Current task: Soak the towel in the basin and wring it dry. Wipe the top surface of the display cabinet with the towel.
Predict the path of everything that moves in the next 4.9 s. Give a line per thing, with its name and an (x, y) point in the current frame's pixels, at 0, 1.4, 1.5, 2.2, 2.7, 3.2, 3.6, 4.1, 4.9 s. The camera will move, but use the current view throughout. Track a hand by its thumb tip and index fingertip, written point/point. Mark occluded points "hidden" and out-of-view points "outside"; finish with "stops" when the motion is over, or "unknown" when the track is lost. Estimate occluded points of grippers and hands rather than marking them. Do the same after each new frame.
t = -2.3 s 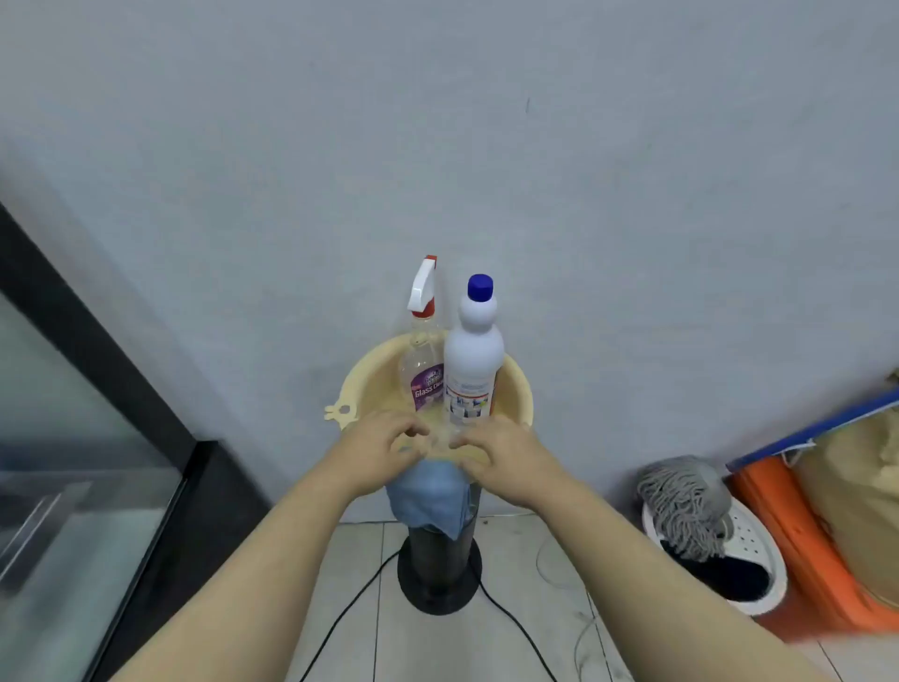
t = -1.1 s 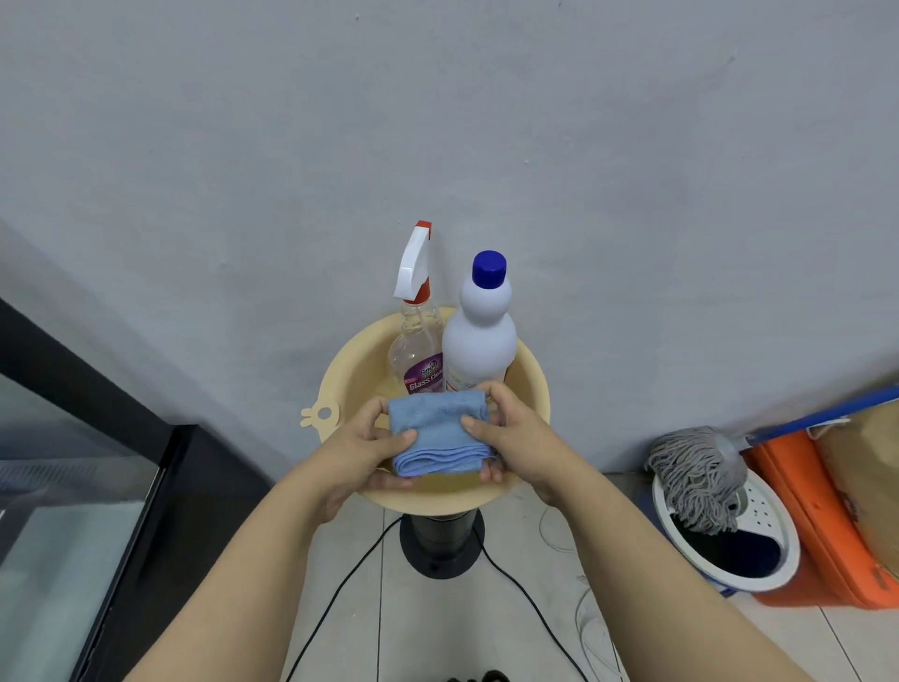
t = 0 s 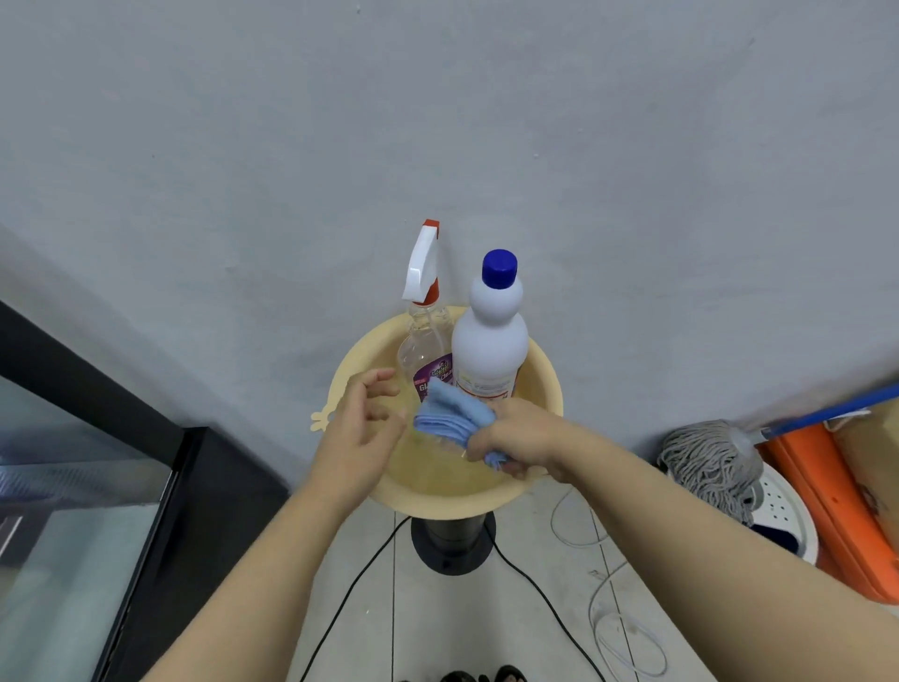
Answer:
light blue towel: (457, 419) (460, 437) (456, 453) (451, 423) (458, 434) (411, 423) outside hidden hidden
left hand: (404, 410)/(401, 373) (418, 442)/(447, 389) (424, 440)/(455, 403) (426, 419)/(436, 410) (450, 455)/(456, 440) (390, 430)/(382, 398) outside unknown
right hand: (467, 454)/(471, 444) (461, 477)/(476, 458) (452, 492)/(473, 472) (470, 420)/(463, 420) (473, 426)/(463, 412) (387, 480)/(415, 417) outside unknown

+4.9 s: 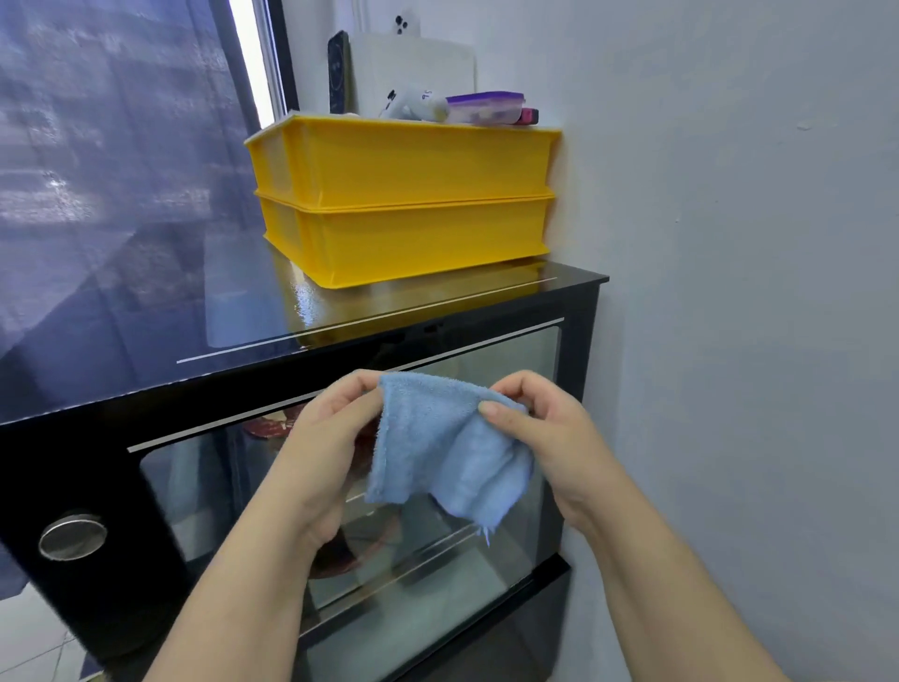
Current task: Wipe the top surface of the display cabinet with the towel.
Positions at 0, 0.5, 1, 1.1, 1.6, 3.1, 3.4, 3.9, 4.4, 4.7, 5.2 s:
light blue towel: (449, 446) (448, 364) (415, 327) (438, 316) (436, 307) (545, 281) (484, 298) (486, 293) (440, 303) (542, 279) (533, 275)
left hand: (396, 391)/(416, 398) (394, 309)/(381, 290) (336, 280)/(330, 278) (326, 283)/(320, 280) (336, 283)/(340, 280) (467, 275)/(457, 267) (402, 285)/(394, 292) (336, 306)/(337, 303) (332, 305)/(345, 310) (424, 287)/(425, 290) (448, 283)/(455, 284)
right hand: (476, 411)/(484, 413) (496, 337)/(503, 310) (408, 306)/(373, 302) (433, 293)/(410, 292) (417, 292)/(417, 283) (536, 268)/(537, 264) (465, 281)/(456, 271) (460, 275)/(459, 275) (417, 286)/(415, 279) (517, 267)/(518, 286) (522, 276)/(520, 289)

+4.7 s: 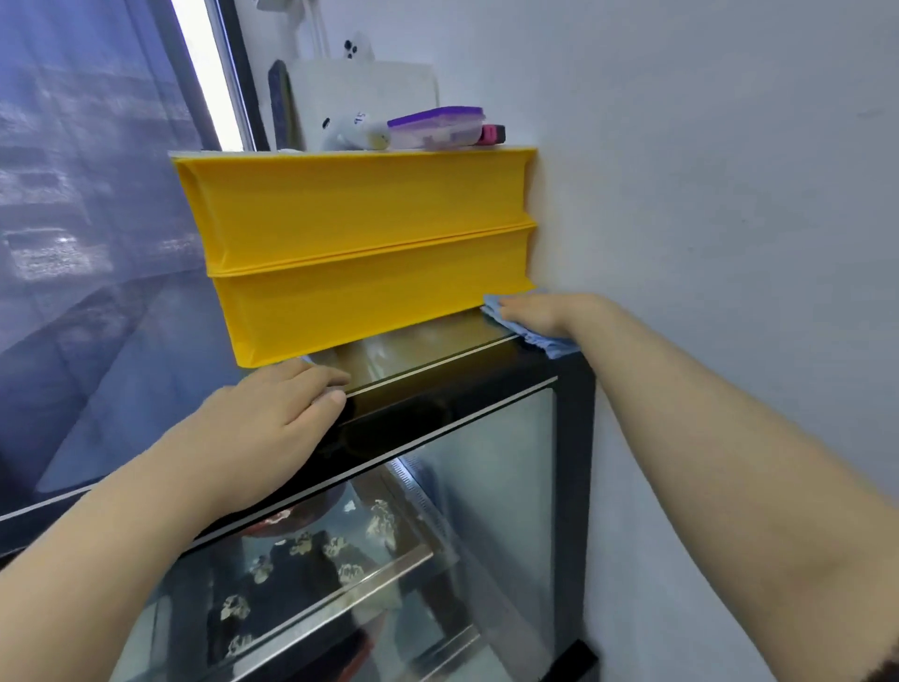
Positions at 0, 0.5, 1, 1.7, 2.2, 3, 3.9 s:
light blue towel: (528, 328) (517, 321) (312, 413) (187, 436) outside (60, 459) outside
left hand: (346, 378)/(364, 368) (384, 365)/(404, 356) (172, 448)/(228, 416) outside outside outside outside
right hand: (495, 317)/(499, 337) (503, 324)/(503, 339) (271, 400)/(272, 389) (108, 448)/(124, 466) outside/(4, 462) (2, 450)/(36, 416) outside

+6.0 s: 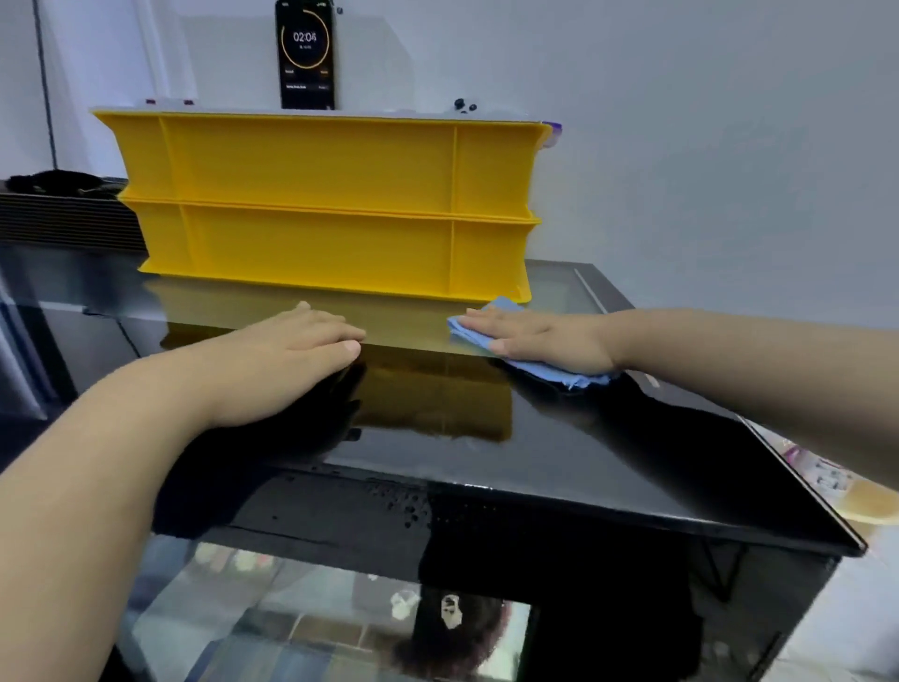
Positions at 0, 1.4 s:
light blue towel: (525, 346) (312, 406)
left hand: (363, 333)/(383, 319) (160, 363)/(216, 341)
right hand: (492, 351)/(455, 325) (261, 391)/(261, 350)

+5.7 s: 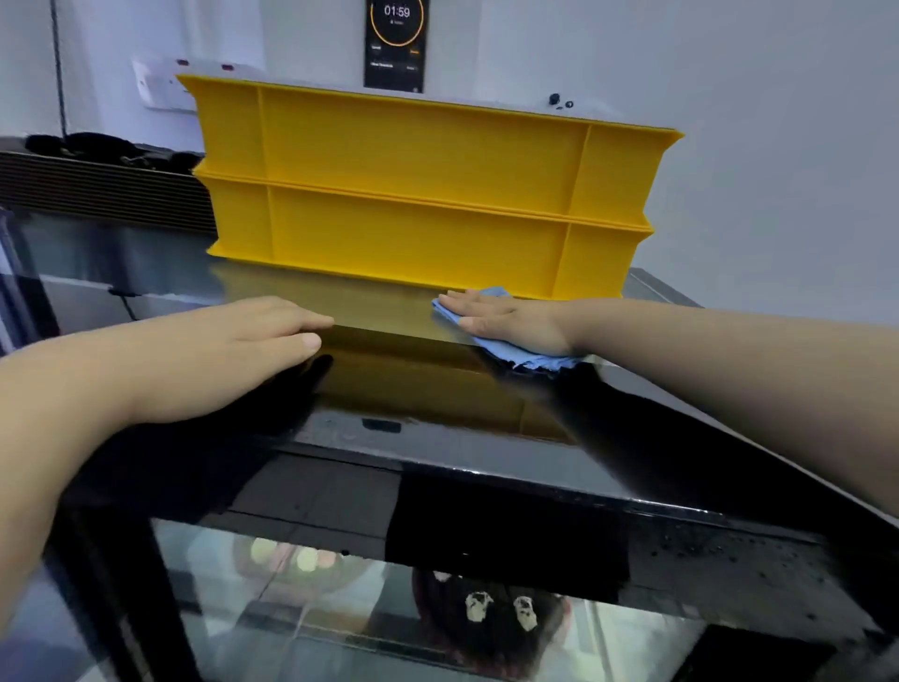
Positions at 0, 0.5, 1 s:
light blue towel: (503, 332) (431, 359) (309, 404)

